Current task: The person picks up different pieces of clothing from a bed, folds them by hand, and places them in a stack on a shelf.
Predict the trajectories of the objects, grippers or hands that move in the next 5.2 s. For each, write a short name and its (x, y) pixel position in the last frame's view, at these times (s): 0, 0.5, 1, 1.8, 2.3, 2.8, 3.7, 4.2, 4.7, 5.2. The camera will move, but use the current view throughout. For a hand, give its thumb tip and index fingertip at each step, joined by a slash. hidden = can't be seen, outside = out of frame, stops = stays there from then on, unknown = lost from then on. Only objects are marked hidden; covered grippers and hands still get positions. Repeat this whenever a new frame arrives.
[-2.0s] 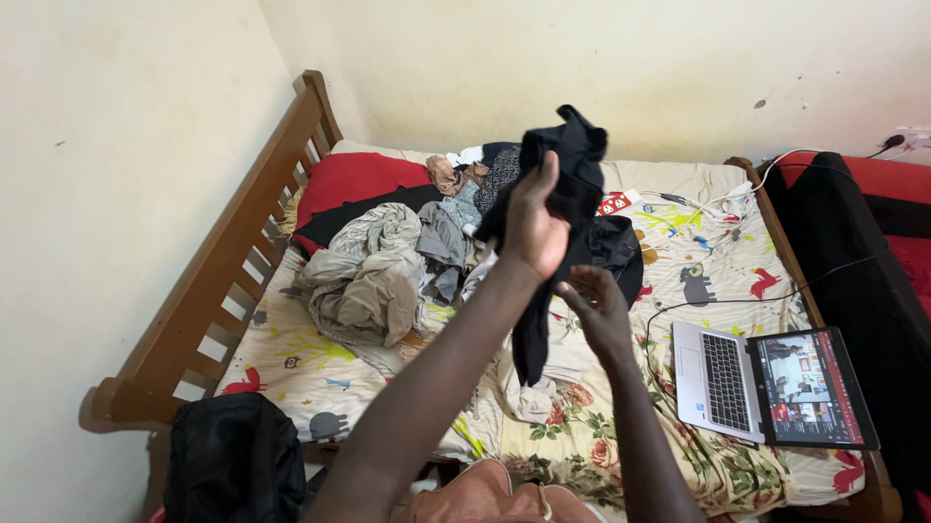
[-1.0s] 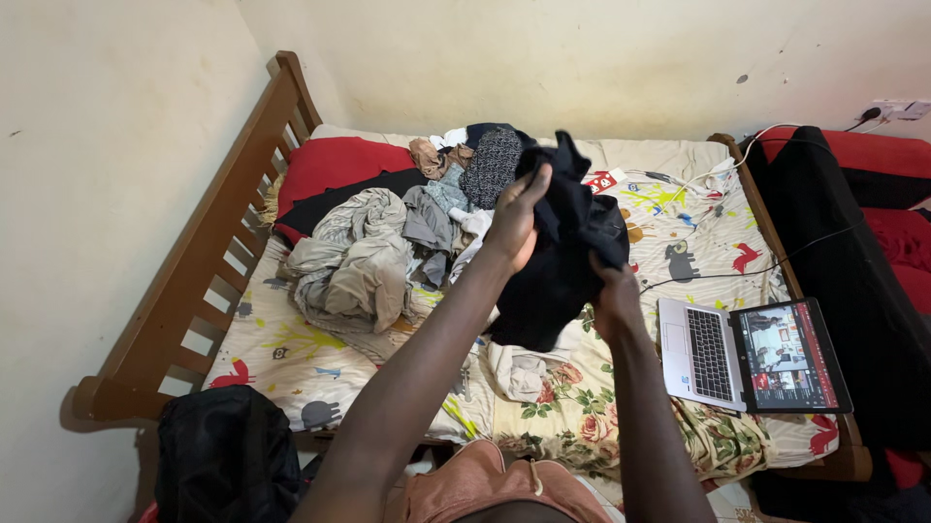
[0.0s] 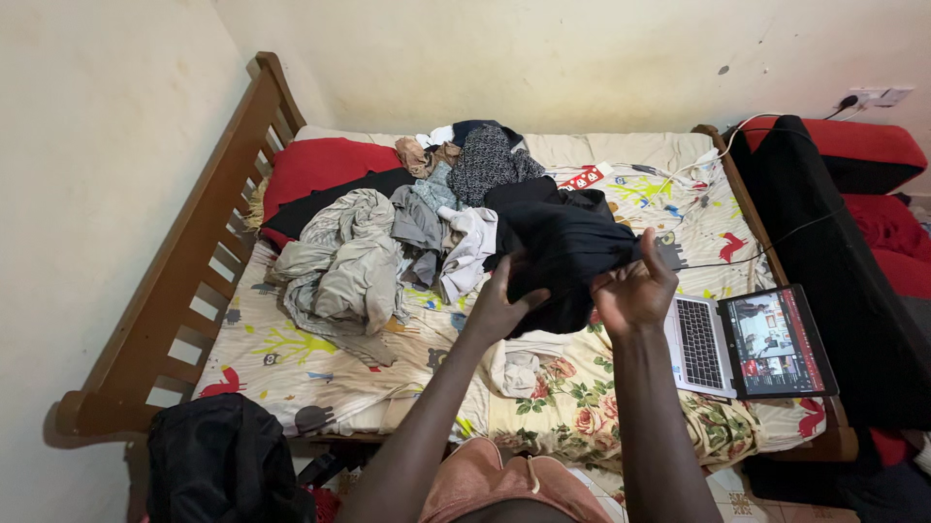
black garment: (567, 269) (569, 268) (592, 270) (581, 271) (571, 287) (562, 287) (558, 252) (579, 285) (588, 266) (590, 255)
left hand: (547, 293)/(522, 253) (524, 293)/(516, 268) (527, 278)/(523, 274) (561, 290)/(543, 280) (554, 282)/(540, 289) (536, 196)/(535, 196) (502, 213)/(485, 175) (531, 247)/(547, 224) (547, 198)/(550, 210) (520, 174)/(516, 210)
right hand: (654, 228)/(648, 272) (664, 236)/(626, 226) (668, 239)/(641, 225) (658, 232)/(616, 219) (637, 234)/(605, 233) (607, 265)/(591, 252) (637, 229)/(632, 212) (640, 222)/(625, 198) (719, 237)/(717, 211) (712, 189)/(689, 192)

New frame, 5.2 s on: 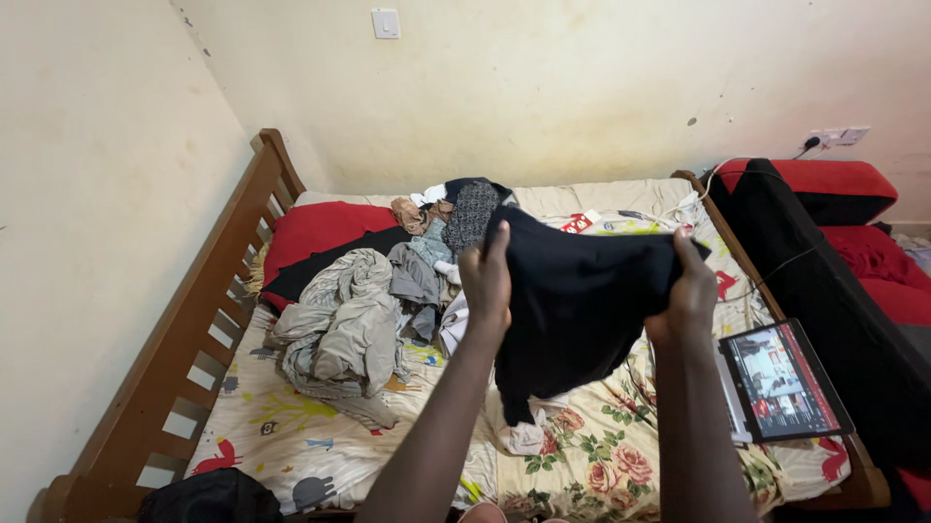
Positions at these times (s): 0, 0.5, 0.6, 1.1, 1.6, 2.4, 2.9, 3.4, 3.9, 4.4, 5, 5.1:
black garment: (575, 298) (569, 313) (564, 318) (540, 301) (563, 335) (548, 331) (547, 328) (545, 317) (534, 325) (529, 322) (531, 312) (539, 299)
left hand: (503, 225)/(502, 259) (579, 268)/(588, 270) (581, 273)/(580, 259) (512, 215)/(518, 207) (546, 337)/(537, 257) (550, 289)/(549, 277) (533, 278)/(526, 261) (502, 312)/(542, 293) (509, 302)/(507, 266) (488, 318)/(520, 304) (526, 296)/(498, 259) (510, 292)/(493, 268)
right hand: (679, 231)/(659, 234) (591, 247)/(590, 268) (600, 251)/(586, 242) (557, 325)/(552, 311) (584, 294)/(583, 280) (579, 293)/(582, 268) (562, 286)/(559, 283) (569, 289)/(564, 281) (541, 307)/(546, 283) (554, 292)/(538, 285) (545, 295)/(549, 280) (579, 280)/(572, 271)

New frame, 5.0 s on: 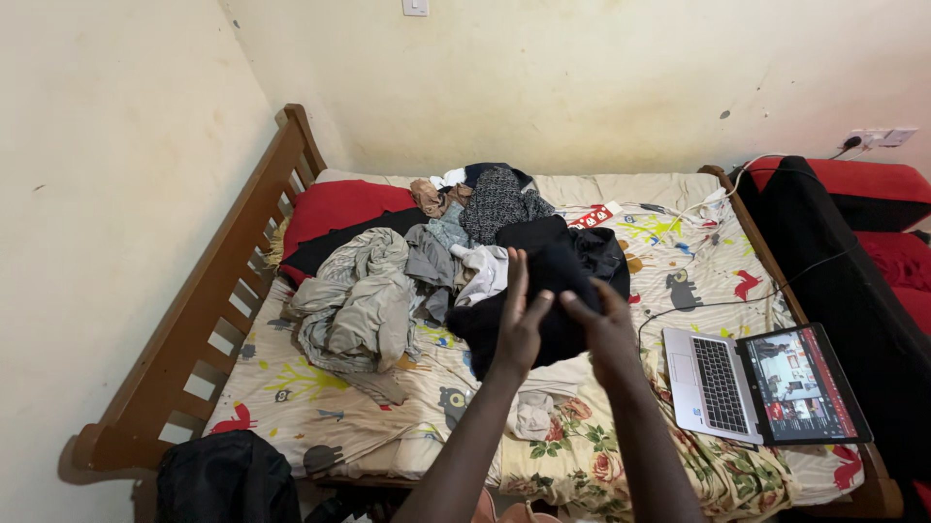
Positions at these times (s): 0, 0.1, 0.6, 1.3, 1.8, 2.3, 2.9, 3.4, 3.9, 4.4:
black garment: (550, 308) (558, 295) (543, 315) (558, 316) (556, 313) (436, 317) outside outside hidden hidden
left hand: (546, 292)/(518, 252) (529, 287)/(512, 261) (505, 302)/(546, 299) (526, 293)/(551, 287) (547, 308)/(542, 288) (428, 331)/(421, 313) outside unknown
right hand: (565, 292)/(569, 276) (601, 278)/(593, 268) (562, 308)/(584, 292) (587, 296)/(572, 292) (567, 310)/(566, 295) (448, 314)/(448, 295) outside outside unknown

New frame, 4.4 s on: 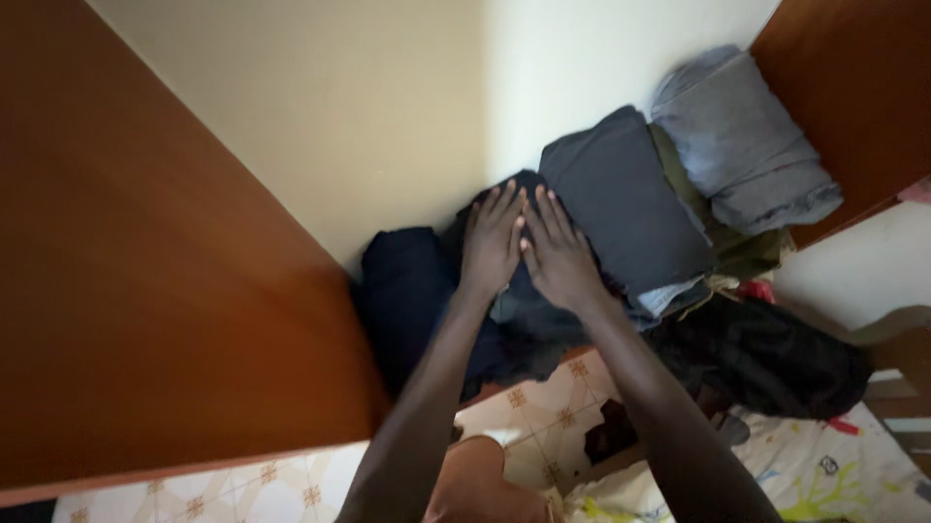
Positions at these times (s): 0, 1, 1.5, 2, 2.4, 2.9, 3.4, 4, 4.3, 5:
black garment: (512, 240) (540, 247) hidden hidden hidden hidden hidden hidden hidden hidden
left hand: (520, 217)/(523, 187) outside outside outside outside outside outside outside outside outside
right hand: (524, 240)/(529, 197) outside outside outside outside outside outside outside outside outside

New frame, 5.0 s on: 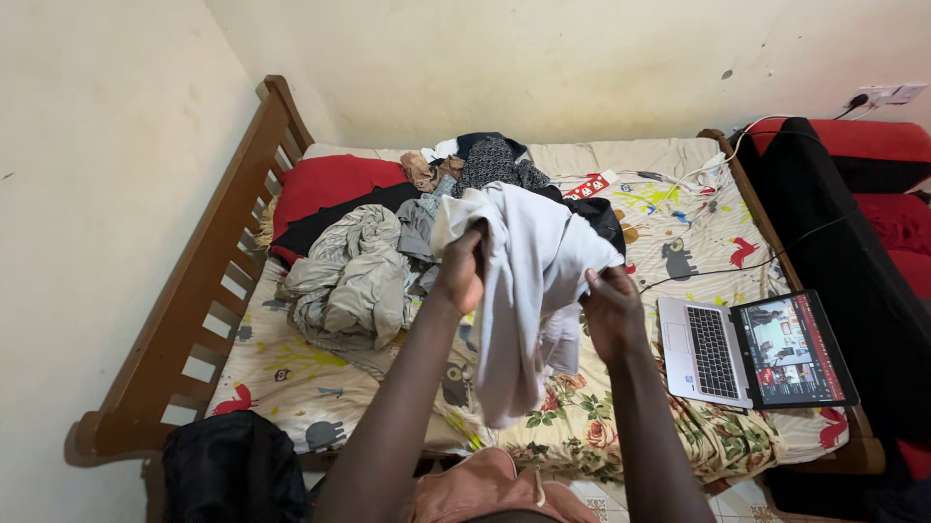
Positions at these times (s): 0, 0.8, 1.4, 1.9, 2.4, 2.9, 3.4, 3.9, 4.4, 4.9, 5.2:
white garment with navy patterned panel: (524, 276) (510, 276) (526, 300) (579, 333) (583, 324) (593, 321) (545, 296) (546, 298) (547, 302) (540, 307) (535, 310)
left hand: (479, 230)/(494, 223) (476, 243)/(484, 233) (461, 280)/(479, 281) (524, 268)/(517, 230) (605, 339)/(571, 261) (567, 276)/(581, 253) (522, 209)/(516, 185) (451, 201)/(447, 236) (424, 215)/(433, 227) (526, 244)/(536, 262) (535, 252)/(553, 260)
right hand: (587, 273)/(580, 250) (564, 296)/(570, 275) (603, 241)/(610, 217) (577, 241)/(566, 222) (630, 237)/(613, 217) (658, 245)/(664, 229) (608, 307)/(602, 303) (691, 265)/(680, 251) (693, 224)/(676, 223) (554, 246)/(553, 239) (540, 259)/(541, 243)

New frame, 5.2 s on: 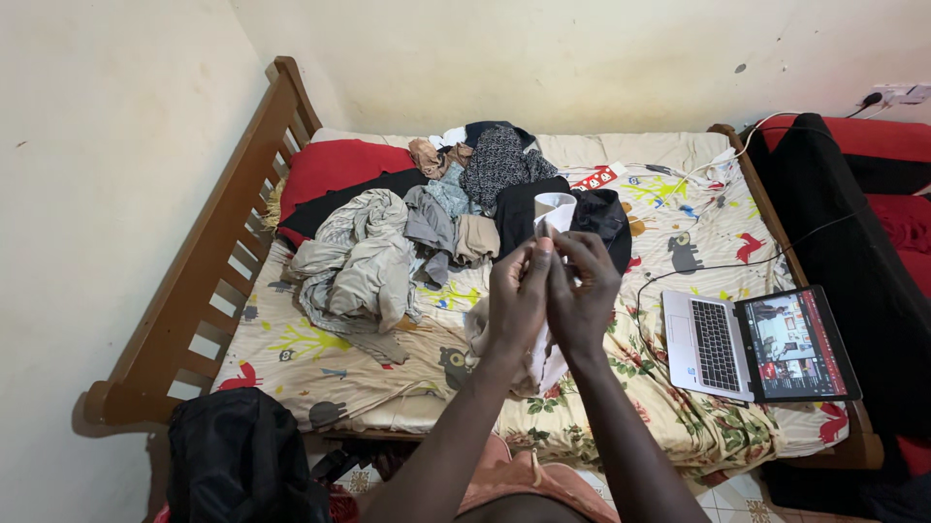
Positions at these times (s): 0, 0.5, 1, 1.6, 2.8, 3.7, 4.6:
white garment with navy patterned panel: (545, 298) (529, 284) (546, 259) (563, 268) (560, 292) (555, 306) (580, 253)
left hand: (546, 242)/(563, 250) (495, 193)/(508, 204) (517, 161)/(513, 164) (569, 157)/(569, 167) (516, 224)/(553, 224) (564, 247)/(567, 252) (592, 289)/(534, 219)
right hand: (550, 249)/(552, 233) (585, 230)/(599, 194) (629, 174)/(635, 178) (570, 191)/(572, 167) (605, 223)/(609, 210) (585, 243)/(603, 204) (613, 219)/(609, 206)

